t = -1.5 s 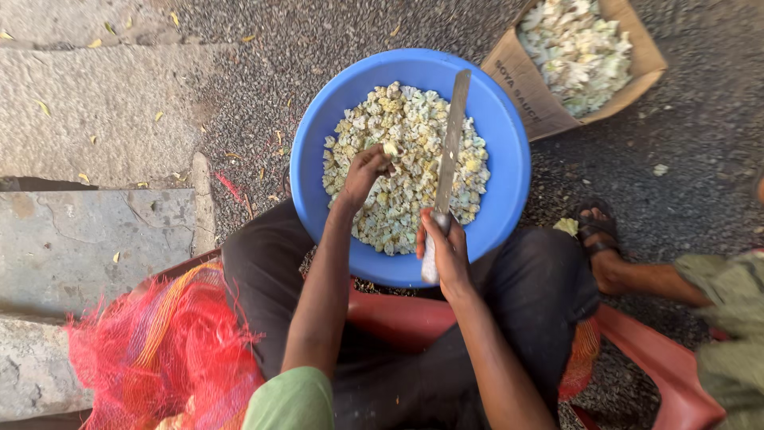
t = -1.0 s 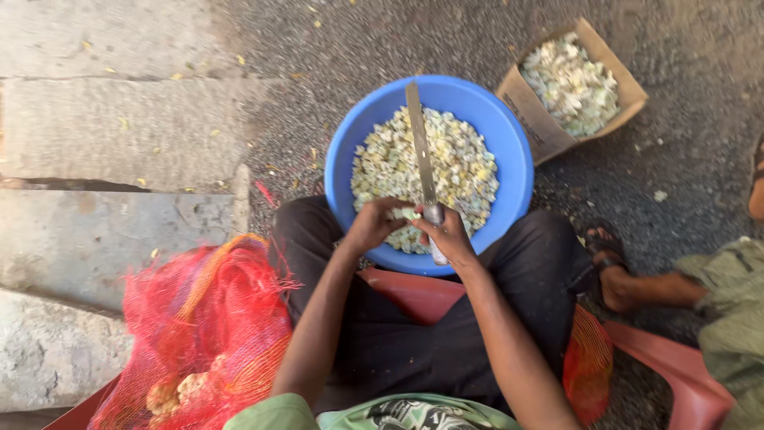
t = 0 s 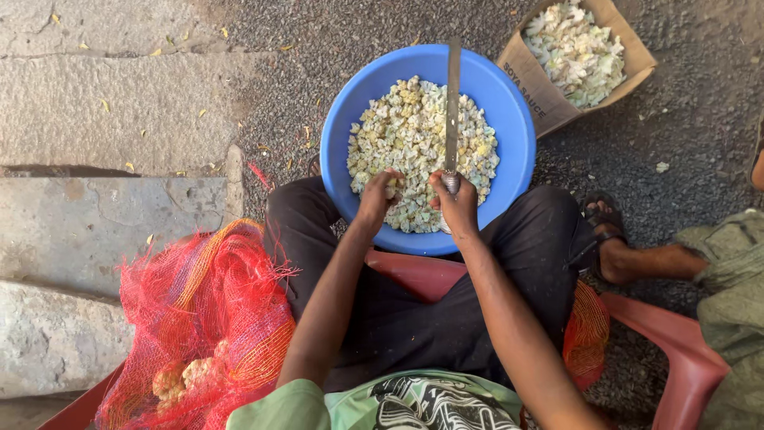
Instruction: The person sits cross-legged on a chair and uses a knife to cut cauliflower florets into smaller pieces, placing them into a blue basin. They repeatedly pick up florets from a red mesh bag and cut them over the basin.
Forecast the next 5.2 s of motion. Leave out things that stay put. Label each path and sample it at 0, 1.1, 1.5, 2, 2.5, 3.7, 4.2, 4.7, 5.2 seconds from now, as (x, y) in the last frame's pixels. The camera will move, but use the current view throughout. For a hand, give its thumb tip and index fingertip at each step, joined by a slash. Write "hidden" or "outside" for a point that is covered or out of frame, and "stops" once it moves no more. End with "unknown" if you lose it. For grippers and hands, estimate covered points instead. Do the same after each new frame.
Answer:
long knife: (451, 137) (467, 142) (443, 144) (438, 140) (426, 151) (392, 172) (431, 154) (582, 107) (403, 161)
large yellowish cauliflower chunk: hidden (376, 183) (411, 164) (391, 180) (336, 165) (351, 170) stops
white cauliflower floret: hidden hidden hidden hidden (401, 199) (388, 161) (411, 180) (401, 185) (396, 177)
left hand: (388, 171)/(400, 177) (392, 196)/(360, 176) (405, 186)/(414, 158) (404, 196)/(389, 167) (377, 168)/(351, 151) (386, 163)/(387, 140) (405, 178)/(410, 157) (395, 179)/(402, 165) (385, 163)/(401, 166)
right hand: (434, 179)/(433, 179) (443, 175)/(438, 177) (423, 176)/(427, 177) (420, 195)/(424, 179) (401, 209)/(405, 193) (393, 213)/(396, 219) (411, 201)/(412, 196) (559, 112)/(549, 115) (406, 209)/(411, 211)

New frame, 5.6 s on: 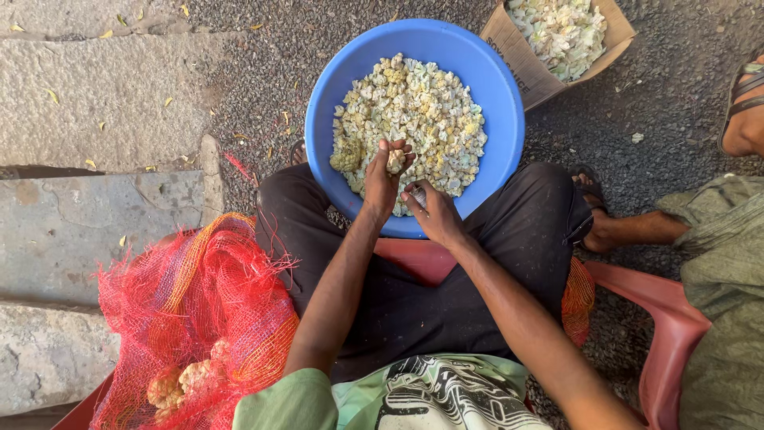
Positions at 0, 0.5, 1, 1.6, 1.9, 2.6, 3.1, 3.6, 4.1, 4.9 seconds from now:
long knife: (403, 161) (406, 149) (403, 149) (395, 158) (409, 150) (389, 151) (421, 150) (435, 139) (463, 133) (432, 120)
large yellowish cauliflower chunk: (346, 154) (346, 154) (346, 154) (346, 154) (346, 154) (346, 154) (346, 154) (353, 156) (425, 165) (396, 164)
left hand: (385, 145)/(403, 144) (396, 152)/(396, 138) (382, 150)/(397, 143) (394, 151)/(405, 154) (378, 147)/(394, 147) (396, 148)/(408, 144) (393, 150)/(410, 138) (370, 164)/(344, 153) (418, 184)/(430, 154) (414, 174)/(392, 144)
right hand: (403, 196)/(411, 192) (409, 183)/(403, 193) (406, 192)/(413, 194) (398, 196)/(404, 202) (405, 188)/(408, 196) (402, 197)/(410, 193) (415, 181)/(409, 188) (425, 167)/(420, 170) (440, 155)/(437, 160) (411, 179)/(422, 165)

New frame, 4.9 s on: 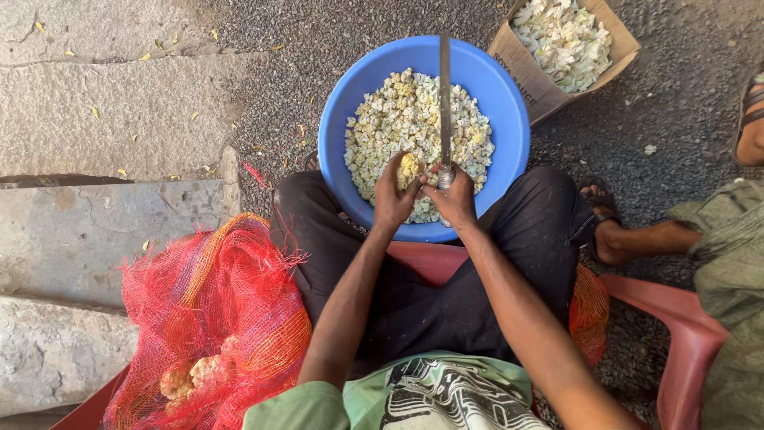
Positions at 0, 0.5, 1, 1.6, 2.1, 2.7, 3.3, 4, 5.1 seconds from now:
long knife: (445, 129) (467, 128) (401, 153) (409, 163) (414, 144) (426, 152) (446, 144) (455, 142) (447, 134)
large yellowish cauliflower chunk: (409, 168) (362, 150) (368, 169) (368, 169) (368, 169) (368, 169) (368, 169) (368, 169) (376, 172)
white cauliflower floret: hidden (430, 179) (393, 155) (407, 187) (423, 176) (414, 171) (422, 168) hidden hidden
left hand: (427, 179)/(407, 151) (394, 159)/(355, 138) (374, 146)/(394, 140) (397, 152)/(406, 135) (411, 161)/(426, 144) (408, 161)/(407, 141) (413, 166)/(412, 141) (383, 125)/(400, 118) (388, 161)/(366, 153)
right hand: (424, 185)/(434, 171) (426, 186)/(430, 171) (412, 197)/(418, 198) (409, 198)/(409, 204) (423, 185)/(431, 180) (419, 189)/(420, 191) (432, 175)/(428, 171) (437, 167)/(432, 166) (434, 162)/(430, 162)

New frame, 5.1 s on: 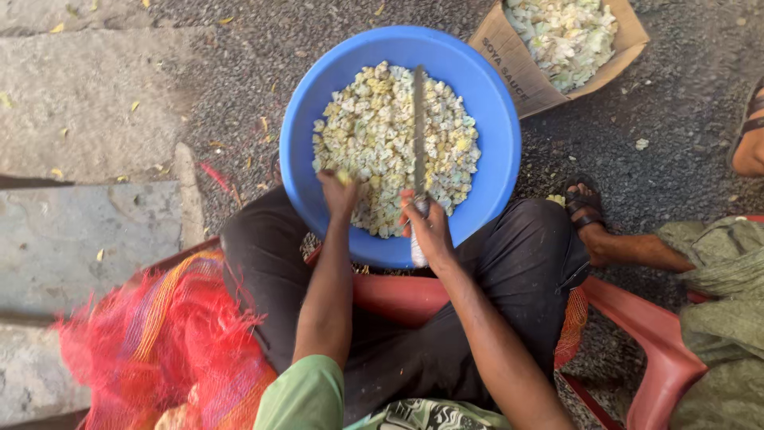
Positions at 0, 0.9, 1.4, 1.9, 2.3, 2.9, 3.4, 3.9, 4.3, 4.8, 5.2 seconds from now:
long knife: (419, 165) (374, 229) (376, 225) (391, 182) (402, 174) (394, 185) (423, 165) (410, 178) (391, 190) (384, 196) (363, 219)
large yellowish cauliflower chunk: (345, 178) (356, 208) (361, 202) (363, 202) (375, 224) (368, 201) (382, 213) (382, 205) (383, 203) (368, 200) (364, 209)
left hand: (356, 175)/(330, 165) (320, 204)/(353, 198) (364, 206)/(365, 199) (344, 200)/(352, 195) (365, 212)/(371, 204) (338, 205)/(358, 186) (355, 219)/(383, 201) (358, 203)/(368, 186) (363, 202)/(362, 181) (341, 197)/(360, 182) (314, 217)/(374, 183)
right hand: (404, 202)/(400, 196) (381, 260)/(383, 242) (375, 249)/(382, 236) (386, 237)/(383, 234) (395, 220)/(391, 223) (376, 236)/(382, 223) (394, 232)/(395, 208) (392, 235)/(395, 223) (378, 244)/(385, 223) (378, 249)/(380, 249) (368, 267)/(378, 272)

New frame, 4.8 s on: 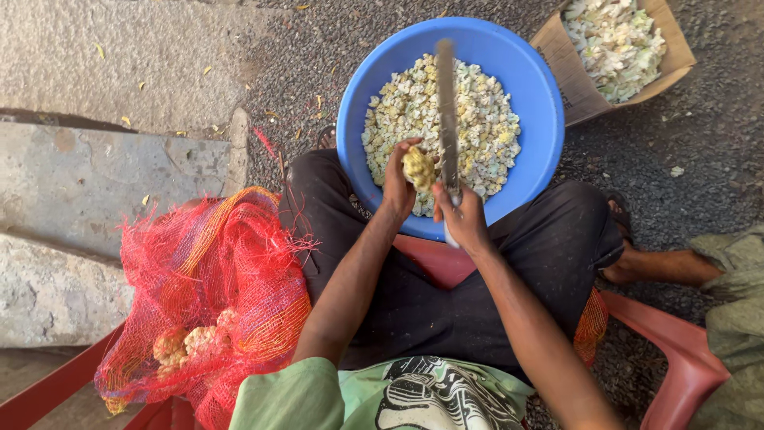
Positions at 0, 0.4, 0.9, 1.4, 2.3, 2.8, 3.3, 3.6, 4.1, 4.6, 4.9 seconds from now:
long knife: (449, 143) (424, 163) (413, 168) (411, 164) (437, 165) (681, 124) (497, 132) (497, 134) (448, 141) (439, 145) (495, 132)
large yellowish cauliflower chunk: (418, 166) (419, 163) (422, 168) (430, 164) (428, 150) (439, 144) (460, 157) (453, 167) (439, 162) (431, 164) (444, 168)
left hand: (405, 146)/(420, 140) (392, 141)/(442, 131) (376, 141)/(435, 134) (406, 144)/(434, 135) (377, 133)/(423, 119) (400, 129)/(425, 114) (441, 159)/(445, 131) (455, 179)/(449, 150) (424, 143)/(443, 137) (437, 158)/(446, 146) (445, 157)/(453, 154)
right hand: (434, 189)/(433, 195) (421, 206)/(426, 218) (414, 216)/(424, 231) (421, 211)/(425, 213) (437, 202)/(436, 219) (665, 94)/(655, 117) (461, 184)/(474, 160) (478, 169)/(469, 178) (447, 190)/(451, 199) (439, 191)/(441, 200) (458, 178)/(472, 170)

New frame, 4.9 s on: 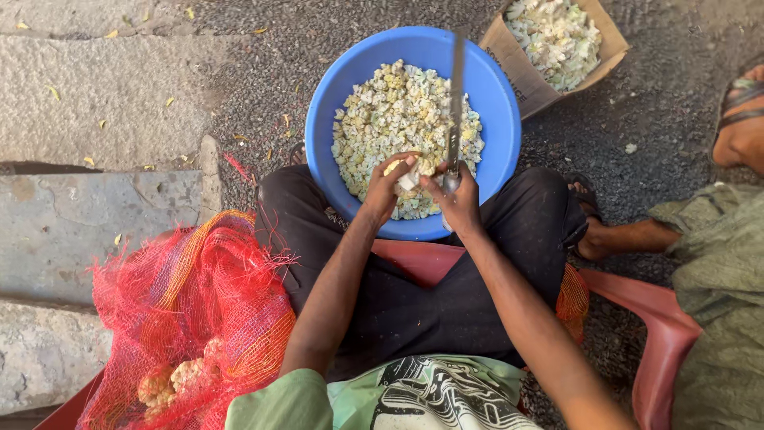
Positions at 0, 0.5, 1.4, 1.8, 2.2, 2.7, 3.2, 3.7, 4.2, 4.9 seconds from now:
long knife: (454, 131) (467, 124) (471, 131) (447, 125) (414, 142) (434, 169) (433, 173) (431, 151) (454, 149) (412, 139)
large yellowish cauliflower chunk: (409, 171) (426, 181) (414, 194) stops
cream cauliflower floret: hidden hidden (436, 165) (421, 162) (410, 152) (404, 151) (405, 151) (413, 147) (401, 151) (393, 154)
left hand: (411, 160)/(418, 156) (417, 168)/(422, 158) (434, 175)/(432, 157) (426, 170)/(422, 160) (419, 158)/(415, 145) (416, 157)/(409, 141) (420, 158)/(411, 146) (418, 150)/(417, 152) (402, 154)/(403, 146) (399, 156)/(394, 146)
right hand: (425, 179)/(438, 170) (451, 160)/(440, 158) (450, 162)/(437, 155) (437, 166)/(435, 161) (429, 183)/(434, 188) (430, 183)/(434, 184) (427, 186)/(433, 186) (430, 180)/(427, 193) (443, 164)/(437, 176) (424, 180)/(428, 188)

